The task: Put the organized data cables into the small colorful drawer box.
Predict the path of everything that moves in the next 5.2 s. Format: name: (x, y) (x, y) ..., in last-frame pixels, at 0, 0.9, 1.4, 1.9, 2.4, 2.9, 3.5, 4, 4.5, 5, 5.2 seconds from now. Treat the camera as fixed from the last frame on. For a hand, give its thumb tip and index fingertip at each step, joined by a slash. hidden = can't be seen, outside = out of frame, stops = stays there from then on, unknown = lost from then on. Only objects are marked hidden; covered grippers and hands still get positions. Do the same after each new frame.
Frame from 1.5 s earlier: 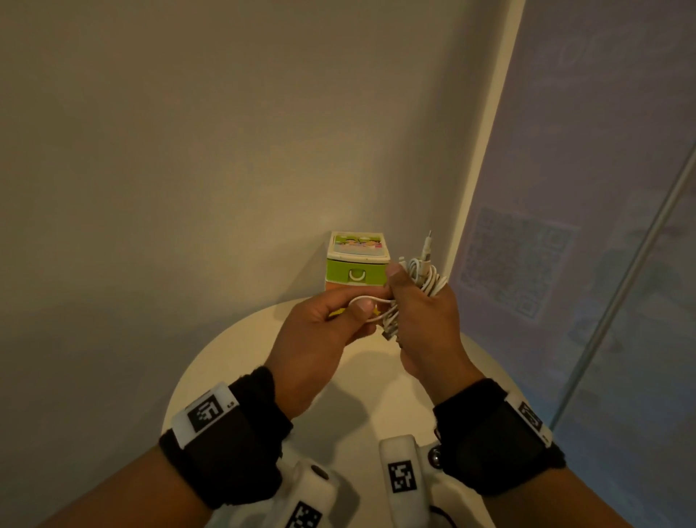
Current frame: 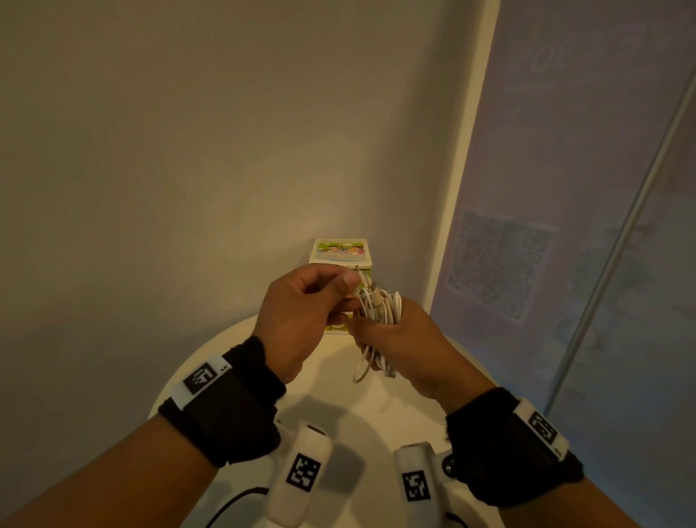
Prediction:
bundle of white data cables: (377, 319) (369, 364) (372, 334) (401, 290) (383, 277) (382, 265) (340, 252) (337, 271) hidden hidden hidden
small green drawer: (341, 279) (341, 279) (341, 279) (341, 279) (347, 276) (341, 284) (305, 290) stops
left hand: (353, 277)/(357, 269) (358, 337)/(364, 313) (351, 338)/(357, 302) (343, 320)/(343, 273) (342, 288)/(340, 279) (350, 309)/(353, 305) (316, 257)/(336, 227) (327, 269)/(334, 267) (325, 270)/(335, 269) (330, 282)/(337, 278) (327, 292)/(335, 286)
right hand: (351, 320)/(352, 325) (343, 371)/(344, 366) (371, 347)/(371, 360) (391, 294)/(388, 315) (371, 284)/(368, 305) (377, 271)/(374, 284) (347, 264)/(350, 264) (344, 284)/(346, 275) (337, 286)/(339, 266) (333, 278)/(341, 260) (322, 295)/(335, 270)

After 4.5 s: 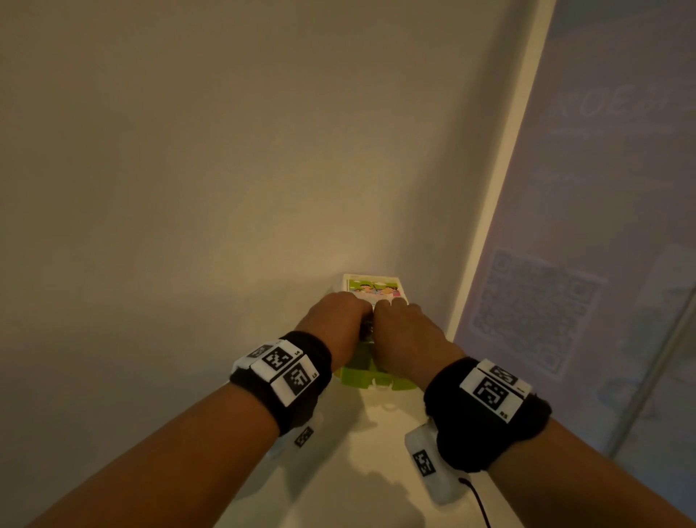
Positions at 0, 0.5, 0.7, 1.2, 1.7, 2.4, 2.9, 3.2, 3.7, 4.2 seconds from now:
bundle of white data cables: hidden hidden hidden (381, 347) (383, 345) (385, 343) (384, 332) hidden hidden hidden
small green drawer: (368, 370) (368, 370) (368, 370) (368, 370) (368, 370) (399, 380) (393, 354) (392, 341) (390, 334) (386, 321)
left hand: (364, 320)/(373, 318) (370, 334)/(375, 328) (366, 345)/(372, 337) (370, 339)/(370, 338) (399, 373)/(390, 349) (389, 353)/(379, 340) (379, 325)/(377, 330) (379, 316)/(384, 316) (378, 333)/(387, 313) (368, 318)/(371, 314)
right hand: (374, 337)/(375, 313) (369, 327)/(378, 306) (357, 346)/(371, 316) (388, 383)/(378, 345) (401, 368)/(384, 358) (397, 387)/(387, 353) (393, 348)/(378, 327) (393, 337)/(381, 323) (391, 328)/(383, 323) (392, 315)/(392, 316)

